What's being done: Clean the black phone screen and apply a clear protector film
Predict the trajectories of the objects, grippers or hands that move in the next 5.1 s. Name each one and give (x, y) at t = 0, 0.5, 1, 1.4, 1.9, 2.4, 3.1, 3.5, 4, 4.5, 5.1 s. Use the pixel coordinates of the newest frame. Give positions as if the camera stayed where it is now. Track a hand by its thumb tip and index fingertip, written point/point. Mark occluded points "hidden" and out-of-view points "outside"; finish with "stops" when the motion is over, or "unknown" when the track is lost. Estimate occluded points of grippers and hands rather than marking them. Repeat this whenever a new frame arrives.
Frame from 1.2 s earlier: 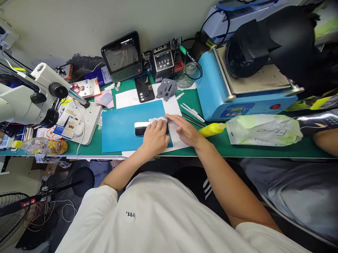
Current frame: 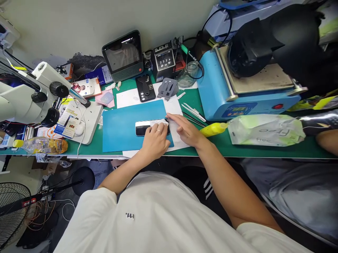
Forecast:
white cleaning wipe: (160, 124) (156, 125) (140, 127) (135, 126) (140, 124) (137, 129) (137, 126) (132, 122) (131, 126) (136, 128) (138, 129)
left hand: (166, 137)/(167, 125) (163, 139)/(164, 127) (147, 141)/(147, 129) (142, 139)/(141, 127) (147, 135)/(147, 124) (145, 142)/(143, 131) (145, 138)/(144, 127) (138, 135)/(138, 124) (138, 138)/(141, 128) stops

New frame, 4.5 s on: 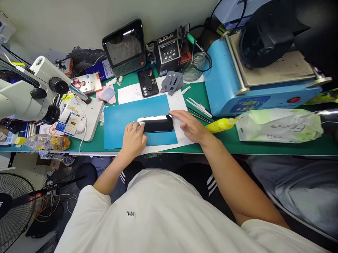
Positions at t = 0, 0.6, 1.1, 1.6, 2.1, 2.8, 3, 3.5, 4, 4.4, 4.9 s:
white cleaning wipe: (138, 125) (140, 126) (152, 129) (163, 128) (155, 125) (136, 118) (133, 121) (140, 118) (138, 119) (139, 120) (146, 128)
left hand: (141, 133)/(144, 125) (142, 133)/(145, 125) (154, 138)/(157, 128) (159, 136)/(168, 130) (154, 134)/(161, 126) (136, 126)/(141, 117) (133, 132)/(136, 124) (136, 128)/(143, 121) (135, 128)/(142, 122) (137, 129)/(143, 122) (141, 127)/(142, 118)

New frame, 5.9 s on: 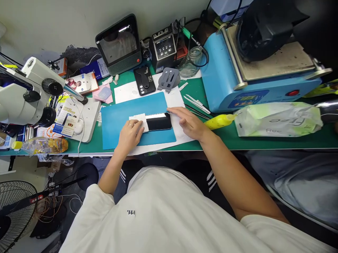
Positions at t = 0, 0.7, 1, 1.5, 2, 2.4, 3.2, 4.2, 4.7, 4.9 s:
white cleaning wipe: (139, 122) (138, 119) (139, 126) (137, 120) (155, 124) (161, 120) (133, 128) (123, 127) (118, 126) (118, 126)
left hand: (144, 128)/(144, 123) (148, 128)/(145, 121) (148, 138)/(144, 128) (148, 130)/(144, 119) (168, 140)/(163, 126) (175, 135)/(172, 123) (133, 130)/(133, 126) (136, 133)/(136, 118) (143, 132)/(145, 117) (143, 132)/(145, 117)

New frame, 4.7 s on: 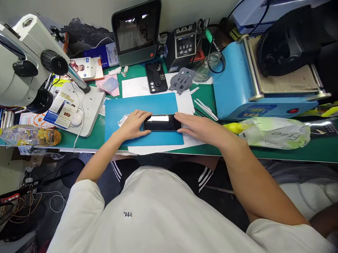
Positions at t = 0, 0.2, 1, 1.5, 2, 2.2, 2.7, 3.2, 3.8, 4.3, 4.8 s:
left hand: (150, 131)/(154, 115) (150, 131)/(154, 115) (146, 134)/(148, 107) (149, 133)/(150, 108) (150, 133)/(152, 110) (150, 133)/(153, 112) (150, 133)/(154, 114) (150, 133)/(152, 115) (151, 133)/(151, 117) stops
right hand: (178, 129)/(171, 118) (178, 129)/(171, 118) (147, 127)/(147, 119) (148, 128)/(152, 128) (148, 129)/(154, 130) (148, 129)/(155, 131) (148, 130)/(154, 130) (149, 128)/(152, 128) stops

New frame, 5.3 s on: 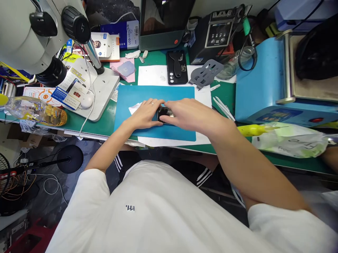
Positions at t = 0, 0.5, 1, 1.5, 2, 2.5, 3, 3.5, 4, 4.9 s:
white cleaning wipe: (134, 108) (134, 108) (134, 108) (134, 108) (134, 108) (161, 106) (173, 111) (152, 91) (157, 101) (153, 110)
clear screen protector film: (166, 112) (178, 113) (178, 114) (180, 111) (180, 100) (178, 97) (179, 96) (179, 99) (179, 97) (177, 97)
left hand: (163, 123)/(166, 105) (165, 122)/(165, 101) (166, 121)/(166, 101) (167, 119)/(166, 102) (165, 100)/(165, 96) (150, 106)/(149, 100) (174, 113)/(168, 110) (147, 99)/(148, 100) (157, 102)/(156, 106) (147, 110)/(152, 103)
right hand: (163, 117)/(165, 116) (217, 230)/(197, 210) unknown

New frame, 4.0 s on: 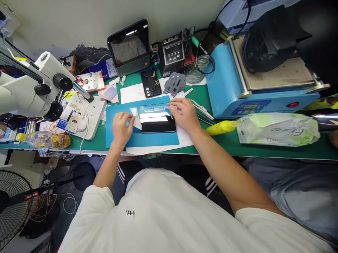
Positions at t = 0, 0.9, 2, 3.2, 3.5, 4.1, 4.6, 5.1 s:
white cleaning wipe: (136, 118) (136, 125) (141, 121) (161, 124) (147, 128) (144, 121) (159, 127) (140, 123)
left hand: (135, 120)/(137, 122) (131, 126)/(135, 119) (159, 136)/(150, 118) (188, 147)/(173, 123) (167, 142)/(153, 124) (169, 133)/(152, 116) (181, 145)/(167, 125) (161, 134)/(146, 118)
right hand: (169, 107)/(165, 106) (168, 107)/(164, 106) (169, 107)/(165, 107) (181, 101)/(170, 101) stops

